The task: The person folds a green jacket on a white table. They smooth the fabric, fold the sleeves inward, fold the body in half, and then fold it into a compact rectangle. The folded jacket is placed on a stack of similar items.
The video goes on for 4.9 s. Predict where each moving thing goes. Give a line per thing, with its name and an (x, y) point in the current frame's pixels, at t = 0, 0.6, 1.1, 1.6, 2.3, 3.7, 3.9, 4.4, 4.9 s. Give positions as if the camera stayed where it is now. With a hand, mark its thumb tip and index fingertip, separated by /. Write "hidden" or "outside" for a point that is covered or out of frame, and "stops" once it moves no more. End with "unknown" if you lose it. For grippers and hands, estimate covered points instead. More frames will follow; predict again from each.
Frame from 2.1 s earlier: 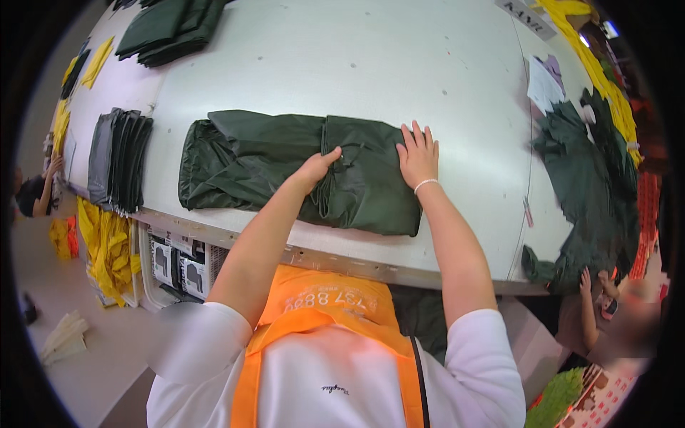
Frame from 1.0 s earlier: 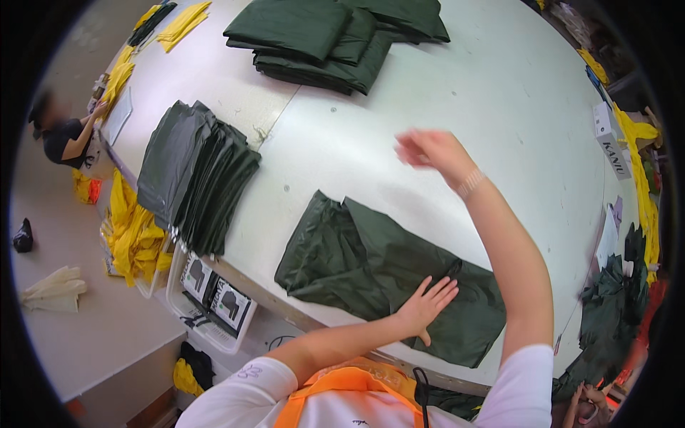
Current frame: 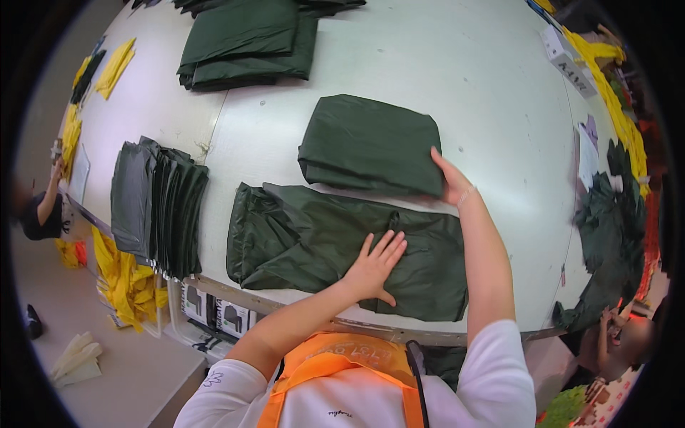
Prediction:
dark green rain trousers: (345, 248) (345, 248) (345, 248) (306, 236) (418, 246) (418, 300) (419, 306) (417, 303) (413, 300)
folded dark green rain jacket: (370, 144) (429, 263) (416, 261) (419, 264) (419, 264) hidden hidden hidden hidden
left hand: (392, 303)/(402, 242) (389, 274)/(395, 252) (308, 221)/(289, 204) (282, 233)/(261, 217) (412, 342)/(410, 331) (414, 325)/(413, 298) (405, 327)/(381, 305) (394, 329)/(349, 310) (390, 335)/(368, 315)
right hand: (427, 155)/(416, 161) (472, 281)/(459, 276) (459, 281)/(461, 274) (419, 283)/(425, 252) (418, 279)/(427, 252) (431, 286)/(450, 259) (428, 291)/(443, 268) (437, 318)/(466, 294) (435, 309)/(456, 290)

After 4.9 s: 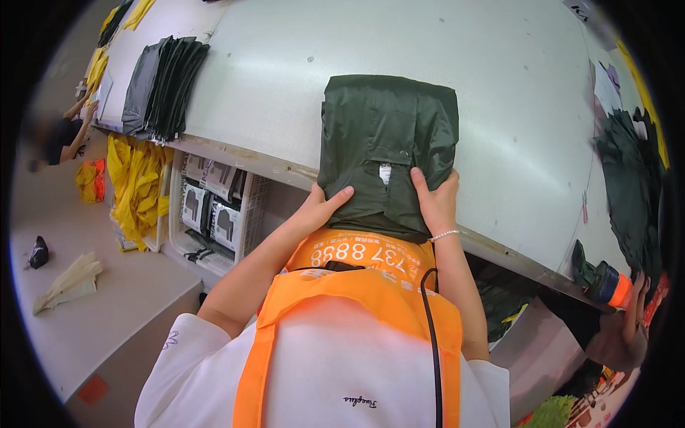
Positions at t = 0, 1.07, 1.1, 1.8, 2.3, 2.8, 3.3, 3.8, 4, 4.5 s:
dark green rain trousers: (387, 155) (310, 84) (308, 84) (322, 76) (465, 216) (314, 183) (332, 148) (348, 184) (349, 199) (360, 179)
green zip pouch with printed front: hidden (133, 92) (133, 92) (157, 35) (345, 92) (336, 63) (373, 71) (353, 71) (337, 87) (360, 75)
left hand: (351, 189)/(336, 176) (171, 79)/(161, 73) (163, 84)/(152, 77) (183, 52)/(179, 33) (354, 143)/(357, 122) (346, 102)/(348, 98) (296, 140)/(310, 125) (313, 166)/(313, 162) (297, 203)/(297, 196) (366, 194)/(376, 186)
right hand: (415, 173)/(446, 163) (307, 126)/(315, 81) (305, 126)/(312, 80) (318, 121)/(332, 79) (458, 228)/(467, 217) (321, 245)/(333, 200) (332, 183)/(348, 154) (345, 158)/(368, 146) (340, 156)/(366, 152) (327, 145)/(342, 125)

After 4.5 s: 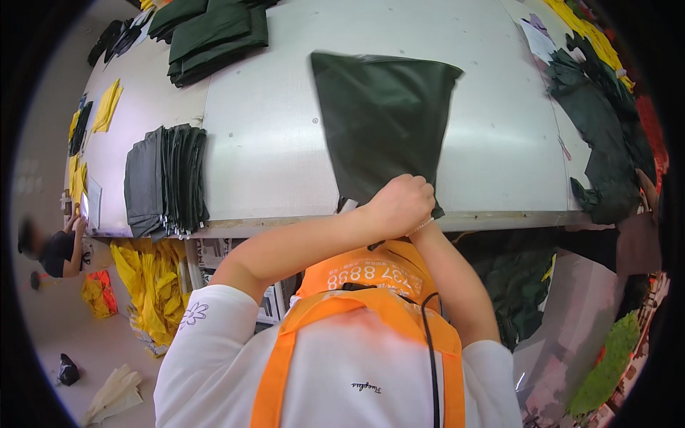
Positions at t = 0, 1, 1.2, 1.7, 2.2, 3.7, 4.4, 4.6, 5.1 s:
dark green rain trousers: (402, 206) (403, 172) (362, 124) (398, 106) hidden hidden hidden hidden hidden
green zip pouch with printed front: (385, 123) (409, 102) (375, 98) (378, 88) (394, 100) (398, 121) (398, 123) (416, 142) (417, 152)
left hand: (416, 214)/(421, 205) (374, 187)/(376, 158) (358, 166)/(360, 149) (390, 164)/(414, 108) (394, 91)/(426, 65) (411, 181)/(429, 170) (421, 163)/(440, 148) (454, 185)/(467, 168) (455, 173)/(462, 165)
right hand: (371, 188)/(377, 168) (409, 128)/(416, 131) (352, 165)/(357, 132) (397, 162)/(389, 158) (400, 156)/(390, 159) (450, 185)/(460, 180) (391, 204)/(390, 196) (427, 206)/(426, 204) (441, 211)/(444, 211)

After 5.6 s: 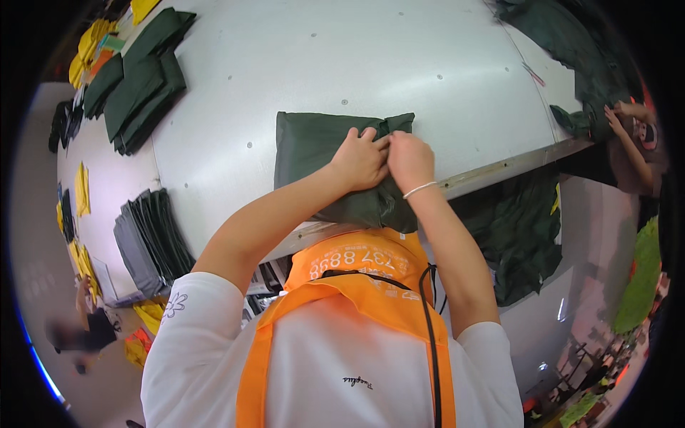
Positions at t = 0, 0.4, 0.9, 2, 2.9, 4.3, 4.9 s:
green zip pouch with printed front: (342, 166) (343, 179) (350, 186) (356, 190) (353, 189) (348, 174) (369, 162)
left hand: (385, 166)/(388, 149) (367, 158)/(369, 132) (376, 157)/(374, 130) (368, 117)/(363, 120) (370, 116)/(368, 117) (388, 134)/(363, 121) (324, 172)/(292, 151)
right hand: (393, 139)/(396, 145) (383, 137)/(387, 137) (380, 127)/(381, 128) (378, 115)/(379, 115) (388, 157)/(395, 155) (398, 228)/(402, 226) (423, 168)/(427, 171)

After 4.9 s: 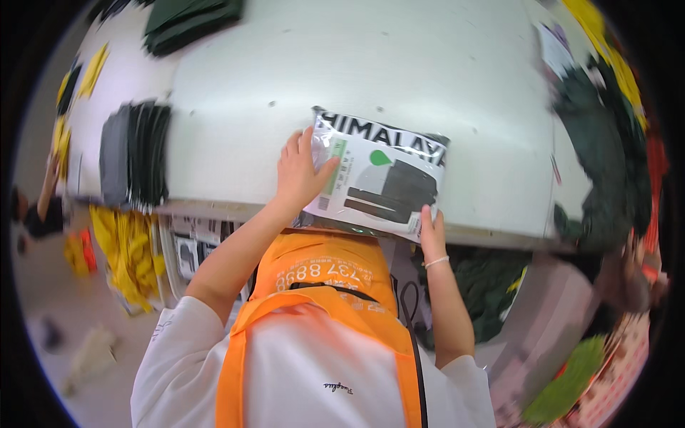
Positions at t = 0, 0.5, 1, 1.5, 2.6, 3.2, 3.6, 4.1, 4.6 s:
green zip pouch with printed front: (375, 173) (299, 217) (206, 267) stops
green hooded jacket with mesh lining: hidden hidden hidden hidden (481, 285) (450, 345) (366, 375) (293, 388) (315, 422)
left hand: (341, 166)/(322, 131) (257, 277)/(230, 273) (222, 317)/(215, 317) (275, 250)/(264, 231) (452, 240)/(457, 213) (465, 319)/(472, 302) (438, 365)/(456, 348) (213, 360)/(205, 359) (157, 357)/(141, 354)
right hand: (426, 204)/(425, 207) (313, 235)/(318, 209) (250, 293)/(252, 273) (384, 298)/(383, 297) (503, 283)/(500, 282) outside outside (405, 407)/(408, 402) outside

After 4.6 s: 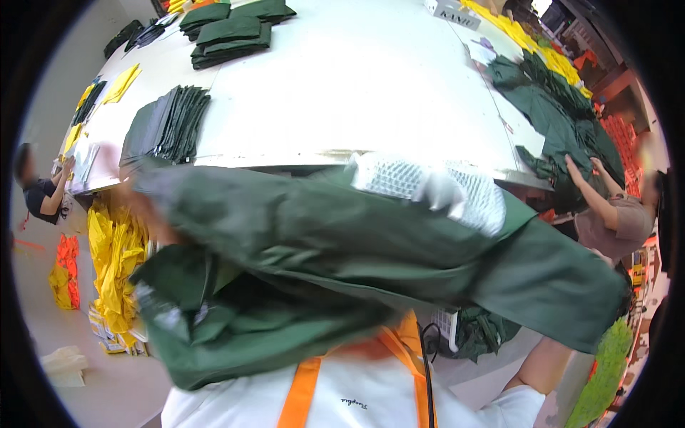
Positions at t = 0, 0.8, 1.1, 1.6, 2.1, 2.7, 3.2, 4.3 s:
green hooded jacket with mesh lining: (353, 257) (385, 33) (370, 95) (371, 96) (362, 97) (359, 98) (359, 102) (364, 96)
left hand: (165, 168)/(151, 158) outside (310, 48)/(301, 52) (308, 66)/(297, 57) (348, 85)/(378, 100) (363, 95)/(364, 99) (370, 80)/(362, 92) (325, 88)/(321, 81)
right hand: (586, 264)/(583, 249) (480, 36)/(484, 45) (426, 63)/(433, 75) (428, 64)/(435, 59) (401, 90)/(397, 89) (422, 74)/(426, 72) (368, 128)/(375, 135) (429, 86)/(427, 84)

